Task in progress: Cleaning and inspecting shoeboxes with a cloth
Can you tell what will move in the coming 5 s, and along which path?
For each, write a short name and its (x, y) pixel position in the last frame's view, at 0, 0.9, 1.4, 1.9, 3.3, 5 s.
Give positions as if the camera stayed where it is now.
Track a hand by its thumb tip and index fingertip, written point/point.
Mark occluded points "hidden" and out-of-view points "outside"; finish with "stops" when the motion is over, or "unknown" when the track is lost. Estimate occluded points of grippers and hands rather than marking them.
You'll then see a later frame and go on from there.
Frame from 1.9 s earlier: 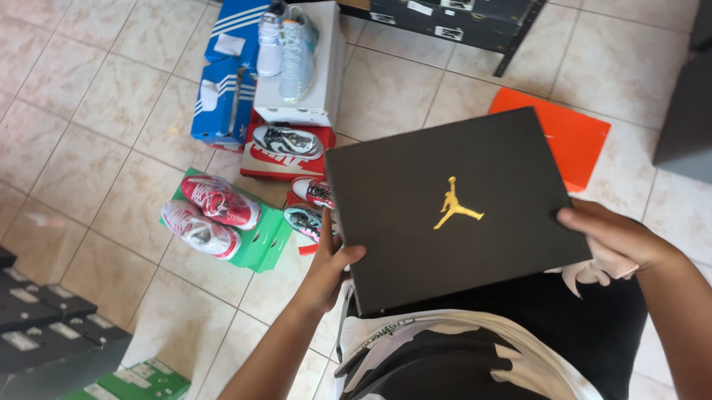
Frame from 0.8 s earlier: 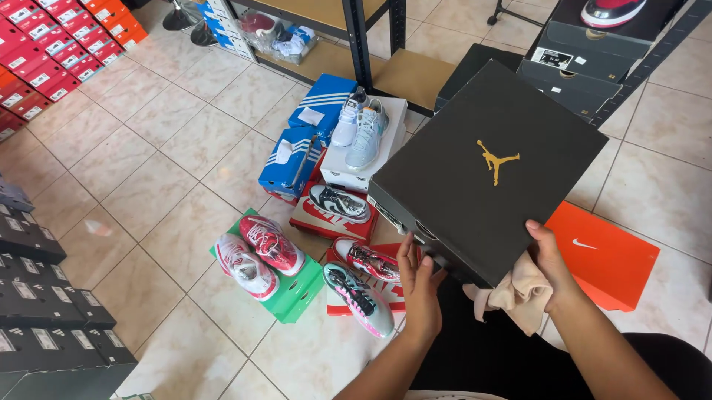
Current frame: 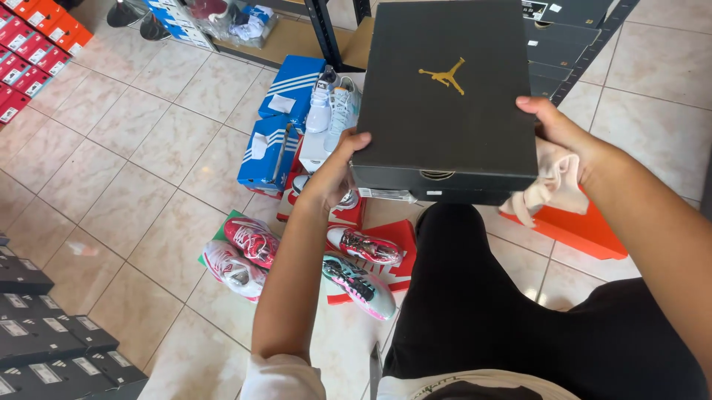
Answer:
black Jordan shoebox with gold logo: (445, 94) outside (439, 12) (441, 28) (444, 40) (461, 2)
orange Nike shoebox: (578, 228) (578, 228) (578, 228) (578, 228) (578, 228) (561, 238)
beige cloth: (551, 183) (455, 126) (446, 109) (445, 115) (448, 104) (586, 279)
left hand: (356, 135)/(363, 126) (354, 62)/(350, 72) (400, 57)/(394, 59) (409, 64)/(401, 57) (411, 102)/(403, 75) (500, 209)/(495, 208)
right hand: (527, 102)/(505, 120) (464, 80)/(459, 92) (468, 79)/(455, 96) (458, 96)/(466, 94) (461, 88)/(461, 86) (595, 261)/(626, 273)

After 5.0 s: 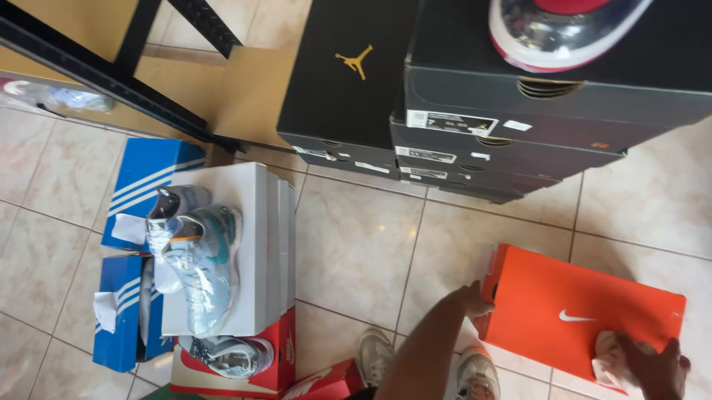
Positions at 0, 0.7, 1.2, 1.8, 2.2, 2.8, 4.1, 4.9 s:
orange Nike shoebox: (578, 318) (516, 292) (561, 359) outside outside hidden outside outside
beige cloth: (615, 361) (585, 350) outside outside outside outside outside outside
left hand: (493, 308)/(487, 291) (445, 278)/(432, 274) (411, 293)/(394, 279) outside outside outside outside outside
right hand: (626, 339)/(668, 351) (577, 315)/(575, 317) (688, 349)/(658, 352) outside outside outside outside outside

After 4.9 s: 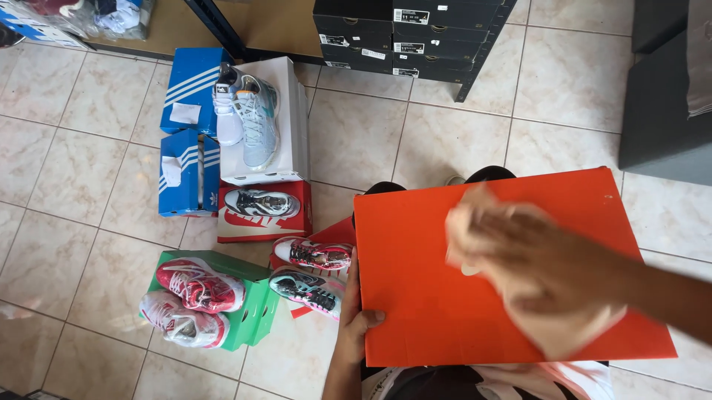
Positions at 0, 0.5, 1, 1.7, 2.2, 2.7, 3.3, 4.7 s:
orange Nike shoebox: (501, 272) (492, 258) (505, 257) (498, 253) (492, 253) (484, 247) (509, 230) (514, 234)
beige cloth: (523, 272) (485, 301) (475, 295) (516, 314) (589, 226) (639, 318) (432, 263) (497, 239)
left hand: (381, 328)/(364, 251) (378, 315)/(361, 242) (384, 313)/(362, 239) (381, 313)/(358, 235) (387, 309)/(361, 235) (382, 301)/(358, 228) (379, 283)/(364, 219) (386, 281)/(368, 217)
right hand: (508, 302)/(468, 253) (490, 353)/(445, 287) (458, 322)/(430, 251) (487, 330)/(471, 256) (589, 193)/(573, 188) (651, 314)/(658, 268) (431, 326)/(395, 299) (492, 343)/(456, 248)

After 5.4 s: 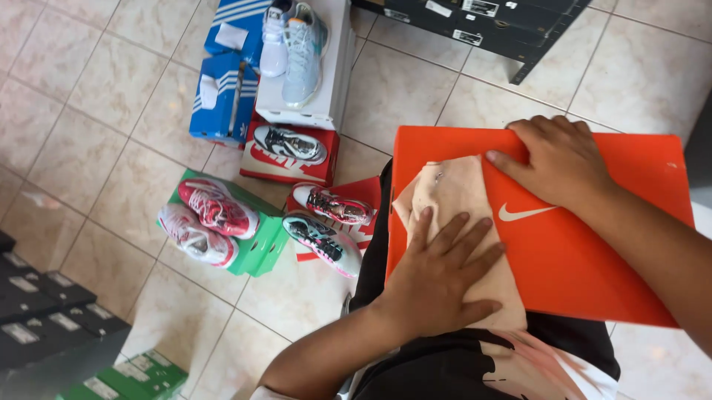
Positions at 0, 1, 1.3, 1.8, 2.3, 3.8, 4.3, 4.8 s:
orange Nike shoebox: (540, 222) (549, 226) (543, 228) (551, 225) (549, 218) (547, 246) (548, 234) (564, 232)
beige cloth: (458, 222) (391, 256) (476, 176) (521, 158) (497, 190) (566, 204) (574, 217) outside
left hand: (493, 305)/(493, 243) (379, 248)/(393, 241) (482, 211)/(500, 152) (444, 195)/(409, 149) (428, 188)/(415, 151) (431, 204)/(422, 164) (425, 192)/(422, 153) (416, 278)/(436, 201)
right hand: (496, 159)/(517, 135) (505, 162)/(522, 142) (526, 149)/(533, 98) (495, 184)/(490, 131) (477, 250)/(458, 199) (524, 192)/(525, 150) (537, 219)/(539, 155) outside

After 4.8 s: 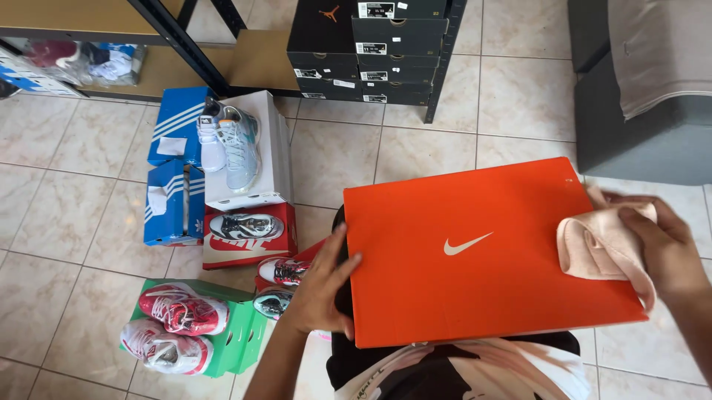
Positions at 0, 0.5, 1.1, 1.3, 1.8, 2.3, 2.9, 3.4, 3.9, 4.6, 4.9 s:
orange Nike shoebox: (478, 250) (474, 246) (445, 186) (435, 186) (438, 186) (431, 177) (426, 177) (419, 184) (434, 189) (498, 248) (487, 244)
beige cloth: (606, 247) (639, 218) (380, 112) (380, 132) (353, 154) (403, 104) (423, 83) (435, 88) (343, 169) (711, 249) (687, 277)
left hand: (364, 332)/(364, 255) (297, 217)/(313, 202) (282, 84)/(261, 50) (274, 88)/(255, 54) (281, 90)/(260, 57) (282, 91)/(259, 58) (281, 90)/(255, 58) (274, 98)/(248, 64) (279, 126)/(249, 83) (403, 379)/(406, 330) (382, 356)/(395, 339)
right hand: (623, 214)/(607, 210) (650, 208)/(644, 213) (360, 132)/(349, 85) (374, 158)/(353, 134) (333, 170)/(318, 136) (386, 102)/(386, 52) (407, 70)/(416, 29) (418, 82)/(421, 38) (348, 170)/(328, 160) (669, 190)/(626, 201) (664, 255)/(630, 233)

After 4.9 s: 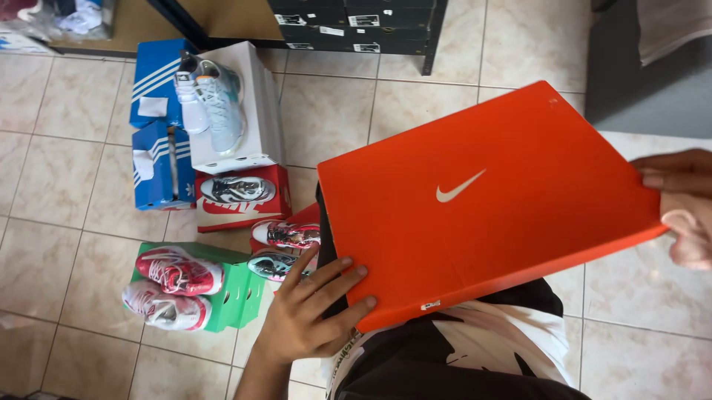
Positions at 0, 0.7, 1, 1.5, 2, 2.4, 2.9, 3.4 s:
orange Nike shoebox: (476, 198) (476, 187) (423, 191) (359, 195) (310, 152) (237, 28) outside outside
beige cloth: (688, 228) (638, 181) (572, 128) (503, 266) (427, 249) (351, 147) (313, 55) (330, 73)
left hand: (362, 313)/(374, 296) (310, 171)/(336, 172) (279, 195)/(311, 199) (265, 273)/(287, 243) (252, 242)/(267, 222) (171, 135)/(186, 147) (247, 21)/(235, 39) outside/(262, 5)
right hand: (666, 205)/(631, 184) (607, 158)/(580, 149) (526, 116)/(513, 106) (477, 208)/(460, 200) (388, 207)/(377, 177) (320, 103)/(328, 77) (290, 9)/outside (328, 49)/(342, 33)

